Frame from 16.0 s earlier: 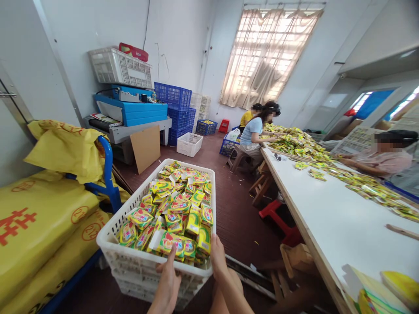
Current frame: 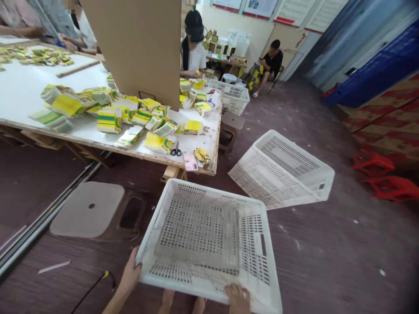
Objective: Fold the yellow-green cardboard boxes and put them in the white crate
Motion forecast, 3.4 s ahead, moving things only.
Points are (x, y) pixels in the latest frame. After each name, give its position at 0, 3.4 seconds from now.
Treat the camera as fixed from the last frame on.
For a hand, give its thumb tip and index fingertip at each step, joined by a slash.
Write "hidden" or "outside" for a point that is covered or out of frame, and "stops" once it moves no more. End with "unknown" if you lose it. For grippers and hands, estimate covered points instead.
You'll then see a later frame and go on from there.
empty white plastic crate: (206, 242) (167, 247)

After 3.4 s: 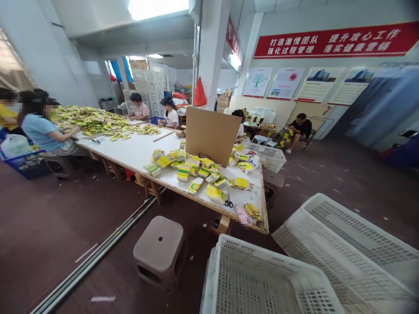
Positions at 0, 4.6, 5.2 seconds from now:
empty white plastic crate: (270, 283) (218, 239) (219, 217)

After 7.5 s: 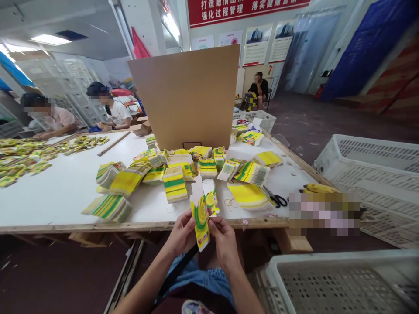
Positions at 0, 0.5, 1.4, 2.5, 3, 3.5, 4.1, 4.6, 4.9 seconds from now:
yellow-green cardboard box: (200, 218) (189, 216) (189, 225) (193, 234) (199, 230) (247, 242) hidden hidden hidden
yellow-green cardboard box: (211, 200) (211, 200) (211, 200) (211, 200) (211, 200) (211, 200) (210, 203) (206, 209) (206, 209)
left hand: (196, 220)/(205, 210) (176, 219)/(183, 215) (167, 229)/(169, 209) (180, 229)/(185, 211) (188, 215)/(194, 203) (209, 218)/(214, 203) (205, 218)/(212, 206) (194, 202)/(204, 198) (196, 205)/(205, 202)
right hand: (208, 220)/(209, 222) (184, 228)/(187, 230) (181, 228)/(188, 212) (189, 217)/(190, 213) (195, 211)/(195, 204) (243, 220)/(243, 217) (215, 206)/(215, 204) (207, 206)/(211, 209) (204, 210)/(207, 211)

